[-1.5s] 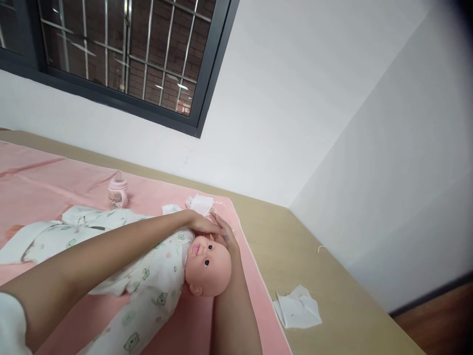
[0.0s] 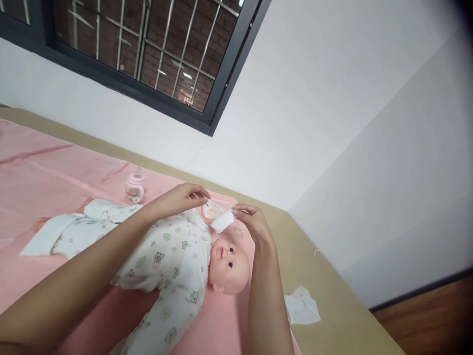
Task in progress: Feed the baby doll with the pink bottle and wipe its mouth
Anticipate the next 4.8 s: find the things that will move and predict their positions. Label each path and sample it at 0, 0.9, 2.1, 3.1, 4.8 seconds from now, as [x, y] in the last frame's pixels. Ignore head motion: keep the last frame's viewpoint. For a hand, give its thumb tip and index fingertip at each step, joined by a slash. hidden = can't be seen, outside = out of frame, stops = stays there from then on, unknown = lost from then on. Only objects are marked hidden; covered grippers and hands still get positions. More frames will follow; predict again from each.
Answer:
folded white tissue: [222, 220] [197, 243] [208, 263] [211, 252] [213, 253]
left hand: [210, 200]/[210, 201] [209, 233]/[212, 229] [212, 251]/[207, 250] [206, 238]/[212, 246] [206, 246]/[206, 243]
right hand: [232, 211]/[233, 208] [243, 207]/[239, 204] unknown

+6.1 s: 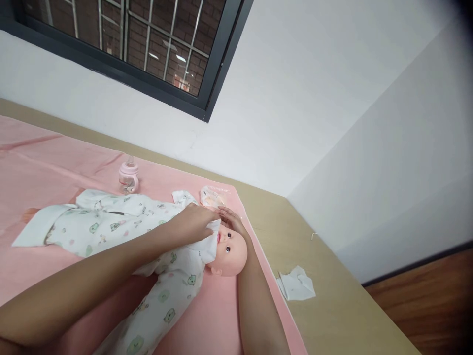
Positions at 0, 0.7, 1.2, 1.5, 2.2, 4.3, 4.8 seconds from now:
folded white tissue: [209, 242] [211, 237] [213, 244] [213, 241] [212, 202] [218, 195] [217, 197]
left hand: [206, 228]/[205, 230] [209, 222]/[209, 229] [210, 233]/[210, 236] [210, 229]/[209, 232] [212, 202]/[219, 204] [131, 180]/[132, 175] unknown
right hand: [222, 211]/[221, 204] [222, 211]/[221, 205] [223, 211]/[221, 208] [223, 211]/[221, 208] [227, 202]/[218, 190] [225, 197]/[224, 191] [243, 205]/[240, 199]

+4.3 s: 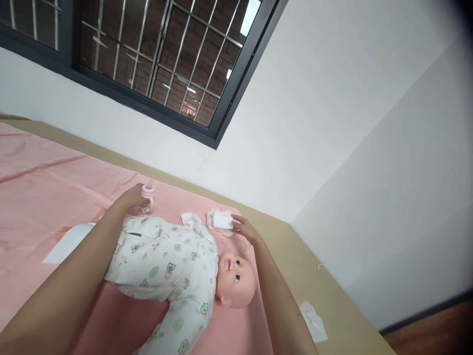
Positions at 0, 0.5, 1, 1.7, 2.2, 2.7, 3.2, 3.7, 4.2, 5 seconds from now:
pink baby bottle: [147, 196] [148, 197] [148, 198] [205, 215] [213, 227] [213, 228] [212, 226] [213, 226] [211, 227] [210, 229]
clear bottle cap: [242, 245] [242, 245] [244, 243] [253, 221] [234, 228] [234, 230] [231, 227] [232, 227] [229, 228] [227, 228]
right hand: [231, 222]/[230, 215] [248, 231]/[244, 225] [243, 240]/[245, 235] [253, 219]/[252, 212] [231, 228]/[228, 213] [232, 231]/[229, 214] [228, 227]/[226, 213] [226, 228]/[226, 213] [224, 230]/[224, 214] [221, 233]/[224, 217]

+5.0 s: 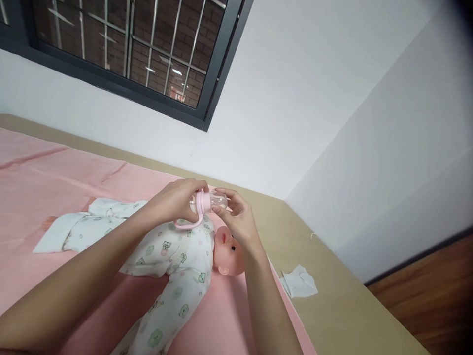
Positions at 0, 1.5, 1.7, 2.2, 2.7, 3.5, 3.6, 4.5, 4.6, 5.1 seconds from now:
pink baby bottle: [202, 203] [242, 196] [248, 204] [242, 216] stops
clear bottle cap: [219, 201] [262, 193] [264, 199] [250, 207] stops
left hand: [192, 213]/[203, 199] [197, 186]/[197, 176] [184, 184]/[181, 178] [147, 193]/[148, 192] [144, 202]/[147, 203] [156, 185]/[158, 187] [155, 185]/[157, 186] [149, 188]/[156, 188] [148, 188]/[155, 189] [146, 191]/[154, 186]
right hand: [212, 205]/[216, 191] [250, 193]/[266, 183] [252, 200]/[266, 190] [246, 211]/[254, 199] unknown

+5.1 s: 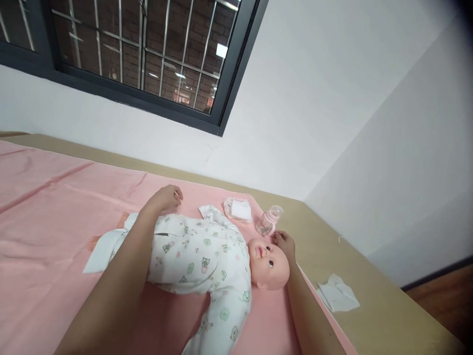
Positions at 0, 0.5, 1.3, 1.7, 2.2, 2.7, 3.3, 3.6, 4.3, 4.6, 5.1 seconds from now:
pink baby bottle: [268, 222] [268, 222] [269, 224] [272, 217] [247, 218] [244, 219] [245, 215] [216, 199] [172, 198] [167, 199] [166, 199]
clear bottle cap: [276, 212] [276, 212] [275, 213] [287, 210] [260, 209] [257, 213] [272, 210] [292, 206] [268, 231] stops
left hand: [174, 205]/[180, 200] [173, 209]/[178, 200] [182, 211]/[186, 203] [203, 205]/[198, 194] [242, 227]/[251, 206] [236, 227]/[245, 216] [240, 225]/[239, 213] [212, 205]/[213, 193] [168, 204]/[170, 192] [164, 205]/[165, 193] [163, 205]/[159, 181]
right hand: [276, 233]/[273, 233] [278, 233]/[273, 232] [271, 214]/[279, 206] [279, 210]/[287, 203] [255, 211]/[259, 203] [257, 213]/[253, 205] [276, 209]/[269, 201] [287, 205]/[291, 199] [270, 224]/[277, 221] [279, 224]/[284, 225] [281, 224]/[283, 225]

